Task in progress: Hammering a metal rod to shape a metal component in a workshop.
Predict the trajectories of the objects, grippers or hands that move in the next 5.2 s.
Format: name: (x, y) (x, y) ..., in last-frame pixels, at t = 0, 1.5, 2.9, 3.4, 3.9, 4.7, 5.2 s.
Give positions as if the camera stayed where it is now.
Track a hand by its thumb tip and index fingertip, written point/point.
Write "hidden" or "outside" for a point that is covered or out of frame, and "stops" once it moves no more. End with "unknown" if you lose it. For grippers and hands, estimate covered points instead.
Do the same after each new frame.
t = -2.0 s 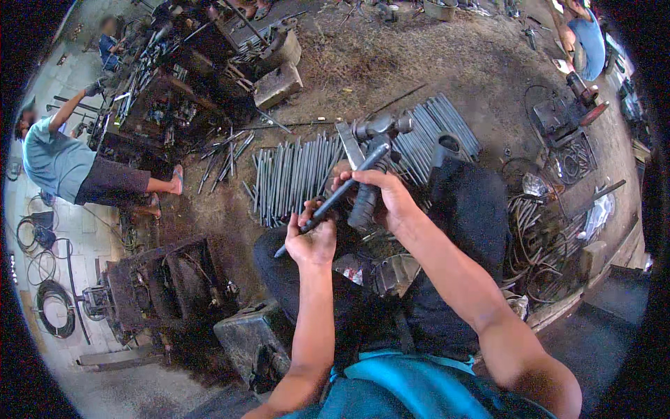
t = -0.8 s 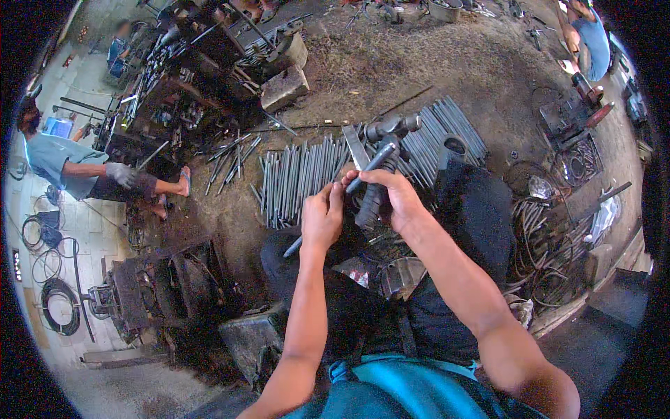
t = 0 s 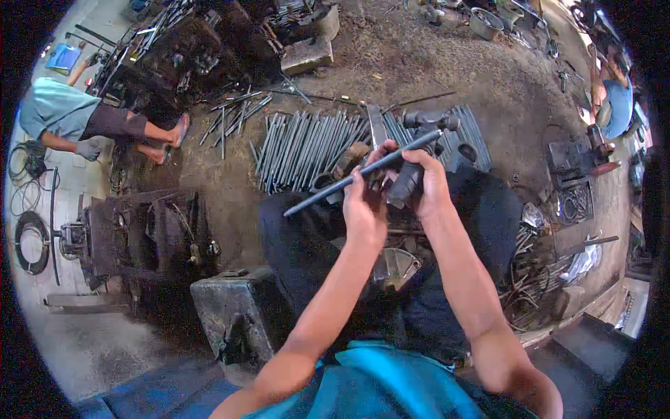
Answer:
ball-peen hammer with black wrapped handle: (415, 159) (285, 162) (474, 113) (479, 127) (488, 147) (496, 142) (510, 110)
gray steel rod: (362, 173) (249, 173) hidden hidden hidden hidden hidden
gray steel rod: hidden hidden hidden hidden hidden (480, 139) (433, 121)
left hand: (353, 171)/(369, 157) (254, 173)/(254, 172) (454, 100)/(454, 103) (476, 131)/(477, 126) (480, 149)/(486, 144) (488, 149)/(494, 147) (455, 100)/(452, 115)
right hand: (409, 153)/(391, 147) (276, 171)/(279, 172) (465, 112)/(467, 114) (471, 132)/(473, 130) (480, 146)/(482, 147) (488, 139)/(488, 142) (499, 104)/(502, 109)

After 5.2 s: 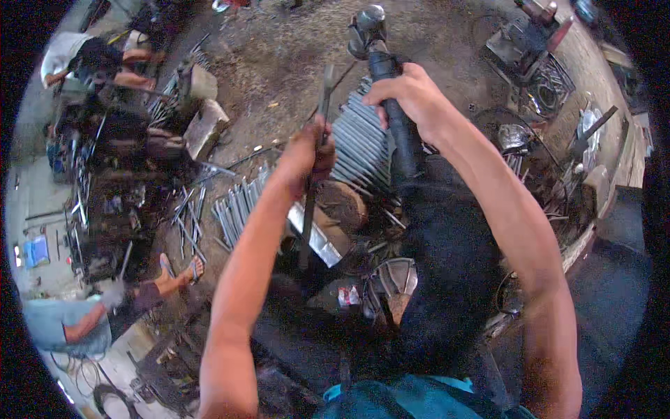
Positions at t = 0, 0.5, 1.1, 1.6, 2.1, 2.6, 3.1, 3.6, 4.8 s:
ball-peen hammer with black wrapped handle: (389, 92) (321, 245) (309, 228) (334, 217) (330, 224) (274, 252) (262, 284) (266, 277) (266, 272)
gray steel rod: (315, 166) (326, 259) (344, 264) (350, 261) (305, 275) (267, 313) (267, 332) (267, 329) (223, 294)
left hand: (323, 120)/(333, 137) (316, 250)/(331, 259) (335, 256)/(352, 267) (338, 251)/(360, 265) (307, 270)/(318, 271) (269, 322)/(274, 318) (266, 337)/(281, 338) (264, 337)/(286, 339) (163, 311)/(176, 318)
right hand: (368, 98)/(378, 98) (311, 258)/(318, 257) (312, 243)/(311, 235) (337, 235)/(346, 234) (315, 215)/(319, 224) (283, 203)/(254, 240) (284, 235)/(237, 275) (286, 227)/(238, 265) (287, 228)/(224, 247)

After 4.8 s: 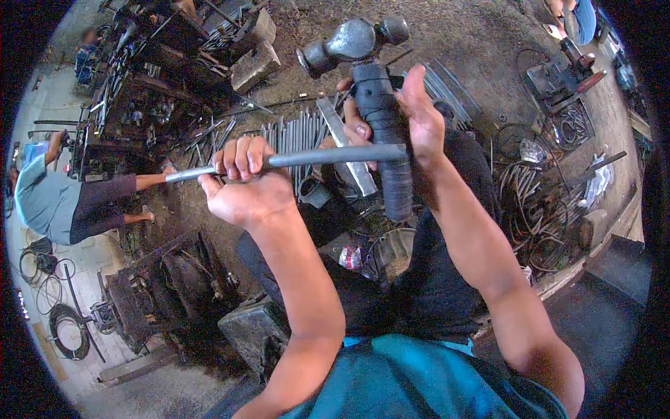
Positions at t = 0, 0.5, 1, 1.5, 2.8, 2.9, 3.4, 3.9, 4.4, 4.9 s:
ball-peen hammer with black wrapped handle: (379, 110) (367, 117) (355, 125) (383, 124) (361, 161) (366, 154) (365, 163) (355, 170) (366, 173) (371, 166)
gray steel rod: (283, 160) (260, 162) (304, 150) (303, 172) (333, 159) stops
left hand: (196, 169)/(219, 168) (182, 154)/(205, 161) (275, 140)/(313, 160) (316, 169)/(321, 171) (347, 144)/(350, 154) (346, 144)/(350, 154) (348, 154)/(350, 157) (351, 153)/(351, 152) (347, 153)/(349, 154) (352, 152)/(352, 163)
right hand: (429, 65)/(337, 87) (397, 76)/(338, 101) (379, 90)/(334, 103) (363, 145)/(363, 117) (351, 189)/(348, 150) (349, 185)/(347, 141) (356, 191)/(349, 153) (357, 190)/(350, 158) (362, 196)/(360, 162) (366, 188)/(364, 158)

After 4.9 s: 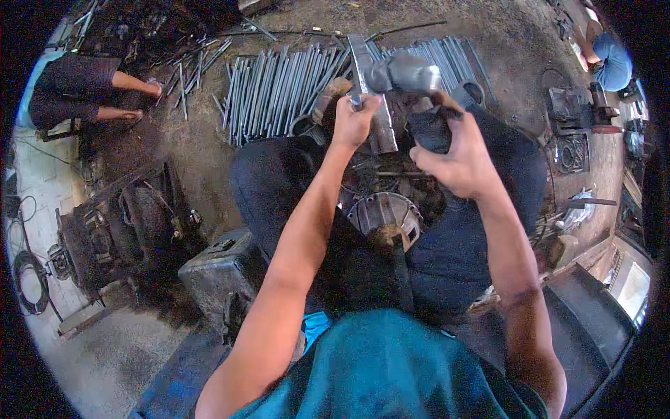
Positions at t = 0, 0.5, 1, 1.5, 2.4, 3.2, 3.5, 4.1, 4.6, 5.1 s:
ball-peen hammer with black wrapped handle: (428, 128) (416, 129) (428, 129) (454, 110) (417, 114) (426, 116) (416, 116) (409, 120) (425, 103) (410, 94)
gray steel rod: (356, 106) (351, 105) (352, 134) (379, 183) (381, 170) (383, 169) (382, 167) (381, 167) (377, 174) (376, 174)
left hand: (379, 102)/(376, 113) (367, 102)/(365, 100) (364, 89)/(360, 98) (394, 126)/(392, 141) (387, 148)/(382, 164) (390, 147)/(386, 162) (388, 148)/(386, 161) (387, 147)/(384, 165) (381, 151)/(384, 174) (381, 154)/(383, 179)
right hand: (417, 151)/(419, 115) (411, 153)/(411, 116) (417, 140)/(429, 107) (433, 120)/(442, 97) (406, 130)/(416, 113) (412, 137)/(418, 118) (405, 136)/(412, 112) (411, 140)/(417, 124) (412, 116)/(426, 97) (408, 113)/(428, 84)

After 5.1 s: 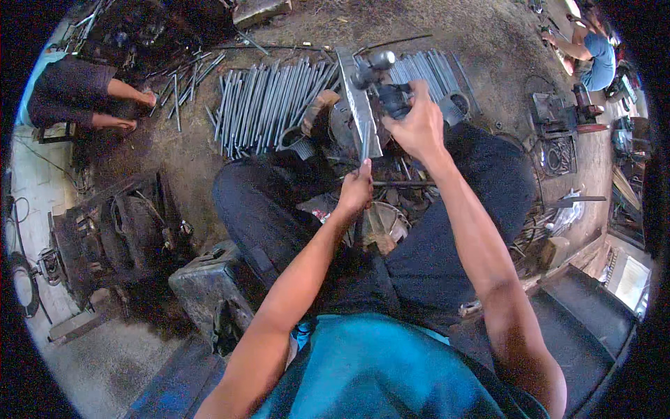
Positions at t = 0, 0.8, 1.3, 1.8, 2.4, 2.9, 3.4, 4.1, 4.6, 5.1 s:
ball-peen hammer with black wrapped handle: (394, 101) (381, 127) (392, 131) (391, 129) (397, 128) (391, 140) (394, 128) outside (402, 104) (434, 103)
left hand: (368, 160)/(370, 185) (364, 159)/(367, 184) (369, 158)/(367, 174) (368, 165)/(363, 177) (369, 175)/(360, 182) (370, 176)/(361, 185) (369, 176)/(361, 186) (371, 177)/(362, 184) (375, 178)/(368, 188) (379, 189)/(373, 198)
right hand: (392, 119)/(411, 91) (374, 145)/(376, 141) (371, 141)/(379, 143) (379, 143)/(382, 145) (390, 149)/(395, 149) (383, 159)/(388, 158) (383, 152)/(386, 148) (429, 12)/outside (391, 131)/(396, 129) (408, 133)/(413, 130)

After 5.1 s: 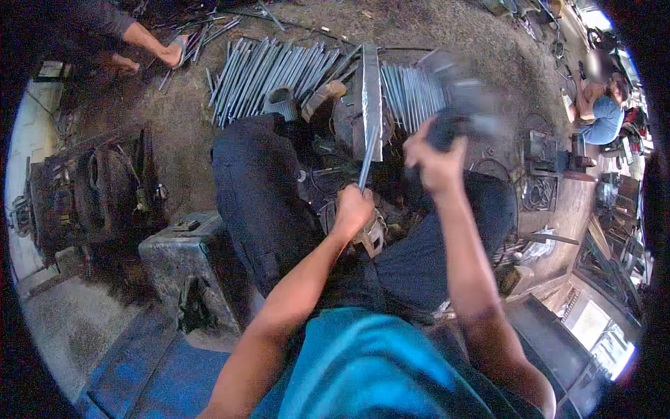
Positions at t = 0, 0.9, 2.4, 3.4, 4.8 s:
ball-peen hammer with black wrapped handle: (450, 126) (394, 141) hidden (411, 130) hidden
left hand: (368, 191)/(361, 197) (367, 188)/(356, 194) (364, 183)/(358, 195) (365, 181)/(357, 192) (369, 176)/(360, 187)
right hand: (419, 148)/(423, 145) (384, 161)/(388, 152) unknown

